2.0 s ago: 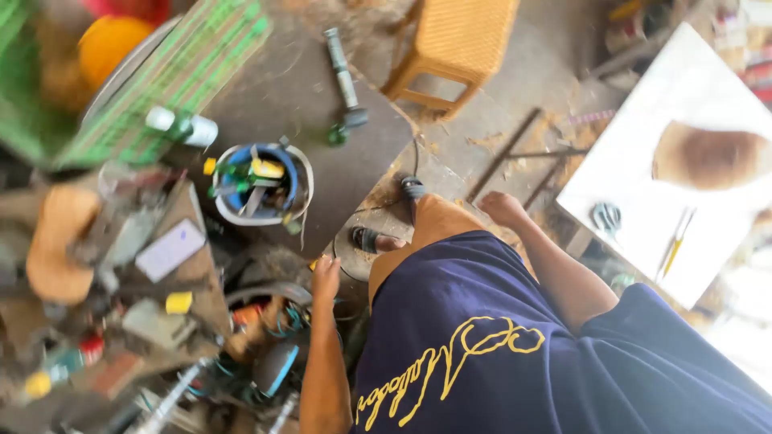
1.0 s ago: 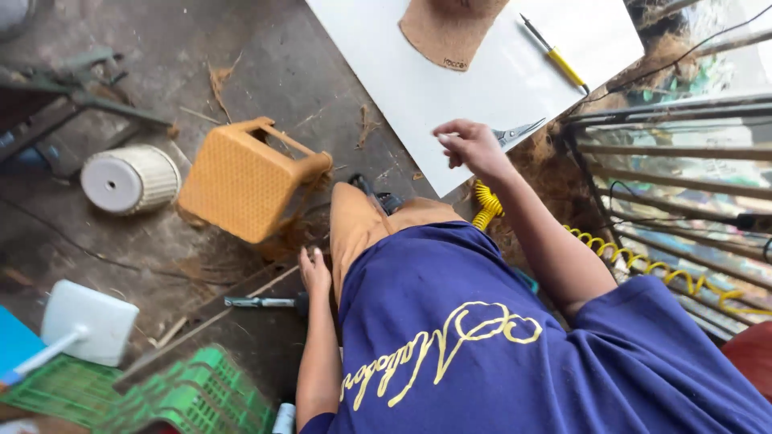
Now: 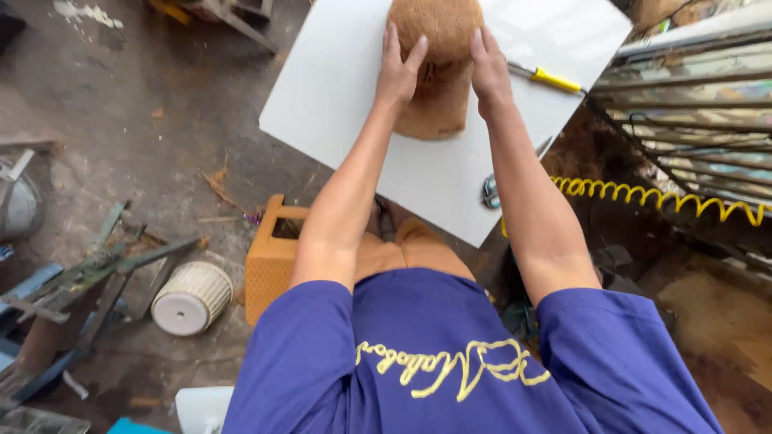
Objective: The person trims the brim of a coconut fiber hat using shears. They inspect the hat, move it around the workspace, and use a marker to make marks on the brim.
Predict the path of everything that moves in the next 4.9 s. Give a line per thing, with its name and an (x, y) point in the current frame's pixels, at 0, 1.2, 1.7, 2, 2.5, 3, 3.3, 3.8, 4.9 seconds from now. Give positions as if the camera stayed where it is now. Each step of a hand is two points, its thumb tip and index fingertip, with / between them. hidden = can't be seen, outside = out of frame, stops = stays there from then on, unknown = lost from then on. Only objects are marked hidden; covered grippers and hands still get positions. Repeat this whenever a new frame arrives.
coconut fiber cap with K mark: (434, 60) (375, 110) (357, 117) (354, 101) (358, 111) (381, 133) (427, 151) (507, 176) (434, 164)
left hand: (423, 38)/(389, 23) (319, 132)/(317, 122) (302, 141)/(301, 131) (294, 130)/(295, 113) (307, 139)/(305, 127) (343, 157)/(353, 138) (389, 164)/(396, 146) (474, 176)/(475, 155) (406, 178)/(384, 135)
right hand: (476, 31)/(482, 25) (435, 69)/(433, 50) (416, 65)/(398, 66) (413, 68)/(417, 55) (412, 86)/(418, 104) (430, 115)/(416, 121) (487, 133)/(475, 121) (568, 179)/(571, 154) (487, 162)/(490, 135)

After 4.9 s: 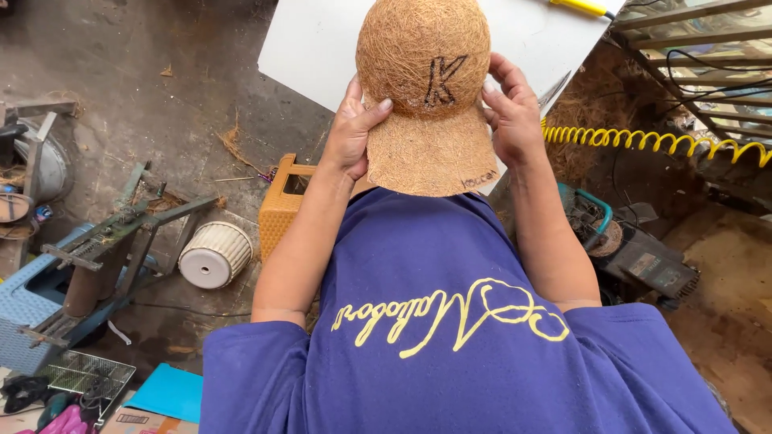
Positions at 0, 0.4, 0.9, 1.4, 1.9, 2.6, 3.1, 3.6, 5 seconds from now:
coconut fiber cap with K mark: (426, 90) (391, 79) (302, 68) (173, 173) (53, 168) outside outside outside (417, 15)
left hand: (394, 103)/(374, 61) (363, 99)/(328, 60) (229, 144)/(209, 121) (104, 299)/(115, 281) outside outside outside outside (374, 48)/(348, 11)
right hand: (484, 87)/(488, 56) (446, 120)/(446, 92) (367, 90)/(352, 57) (192, 147)/(171, 137) (15, 147)/(4, 134) outside outside (215, 43)/(212, 27) (658, 138)/(656, 132)

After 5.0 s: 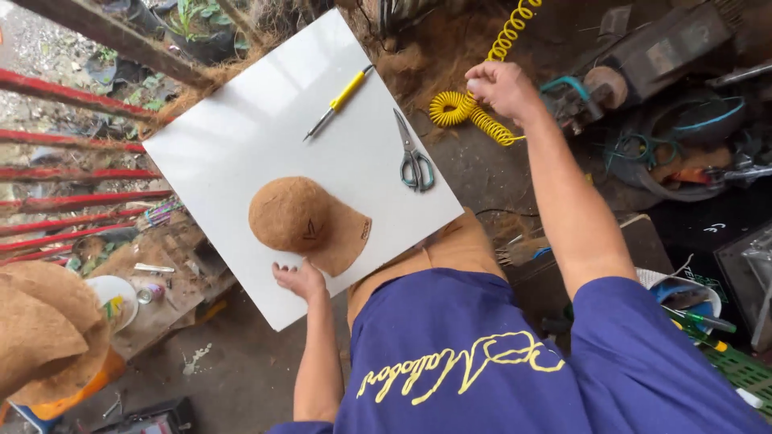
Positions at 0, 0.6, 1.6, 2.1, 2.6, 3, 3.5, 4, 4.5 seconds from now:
black power cord with plug: hidden hidden hidden (368, 88) (400, 93) (438, 79) (450, 53) (448, 37) (458, 25)
left hand: (302, 259)/(273, 264) (346, 204)/(317, 216) (424, 137)/(403, 126) (444, 111)/(423, 114) (424, 80)/(428, 81) (385, 93)/(381, 105) (451, 60)/(450, 70) (414, 97)/(392, 59) (370, 85)/(385, 88)
right hand: (471, 83)/(466, 81) outside (444, 67)/(440, 62) (378, 94)/(379, 94) (395, 65)/(395, 82) (482, 60)/(481, 69) (465, 44)/(460, 46) (505, 1)/(497, 6) outside

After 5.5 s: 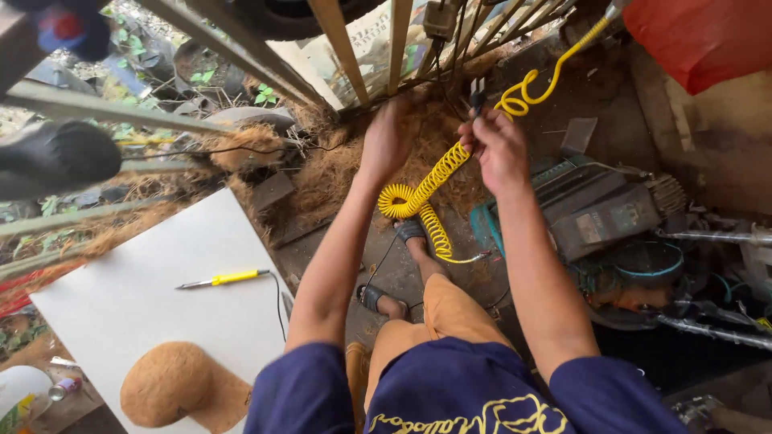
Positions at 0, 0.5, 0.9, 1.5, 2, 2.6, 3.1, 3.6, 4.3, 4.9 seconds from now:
yellow-handled soldering iron: (224, 280) (224, 280) (224, 280) (224, 280) (224, 280) (224, 280) (220, 279) (210, 263) (200, 261) (203, 260)
teal-handled shears: (300, 329) (300, 329) (300, 329) (300, 329) (300, 329) (300, 329) (300, 329) (300, 329) (248, 285) (198, 282)
black power cord with plug: (475, 104) (480, 115) (451, 96) (434, 105) (432, 96) hidden hidden hidden hidden hidden
beige extension socket block: (440, 18) (442, 29) (430, 78) (425, 85) (428, 67) (442, 8) stops
left hand: (415, 120)/(416, 99) (456, 35)/(439, 29) (429, 43)/(417, 56) (424, 55)/(417, 65) (427, 78)/(410, 54) (367, 325)/(361, 316) (365, 400)/(364, 392) outside (270, 295)/(235, 300) (228, 279)/(195, 297)
right hand: (476, 123)/(472, 116) (489, 123)/(486, 125) (462, 103)/(458, 104) (440, 110)/(439, 112) (430, 93)/(434, 94) (381, 156)/(380, 146) (250, 256)/(253, 251) (235, 252)/(226, 243) (246, 246)/(245, 244) (250, 250)/(235, 236)

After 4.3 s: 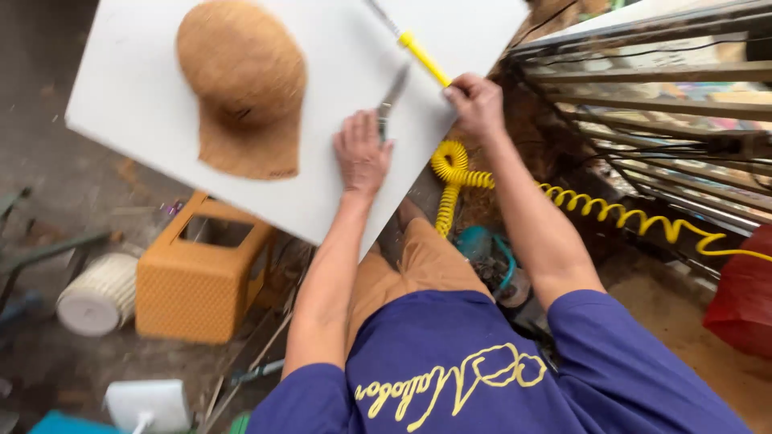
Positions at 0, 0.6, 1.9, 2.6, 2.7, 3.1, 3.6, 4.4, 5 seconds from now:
teal-handled shears: (386, 111) (376, 58) (366, 49) stops
left hand: (392, 143)/(372, 110) (395, 90)/(357, 62) (382, 88)/(348, 64) (379, 88)/(347, 64) (378, 89)/(347, 65) (380, 89)/(346, 66) (384, 92)/(344, 64) (368, 68)/(335, 47) (377, 93)/(336, 64)
right hand: (447, 92)/(448, 90) (439, 96)/(449, 71) (443, 85)/(447, 73) (456, 86)/(451, 75) (450, 88)/(450, 78) (447, 94)/(454, 80) (440, 92)/(452, 70) (434, 77)/(444, 67) (439, 76)/(452, 52)

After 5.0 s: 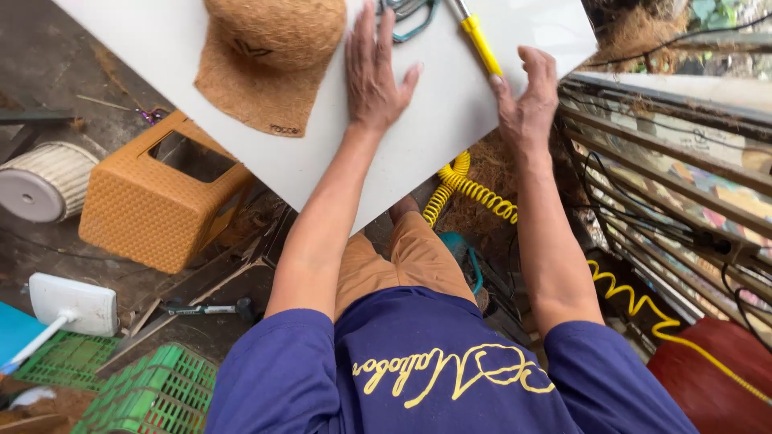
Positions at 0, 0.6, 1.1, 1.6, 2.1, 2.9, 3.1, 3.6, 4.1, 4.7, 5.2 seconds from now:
coconut fiber cap with K mark: (268, 54) (268, 54) (221, 51) outside outside outside hidden hidden hidden hidden hidden
left hand: (419, 64)/(389, 13) (305, 211)/(270, 184) (67, 19)/outside outside outside outside unknown
right hand: (495, 72)/(518, 50) (373, 123)/(369, 111) outside outside outside unknown

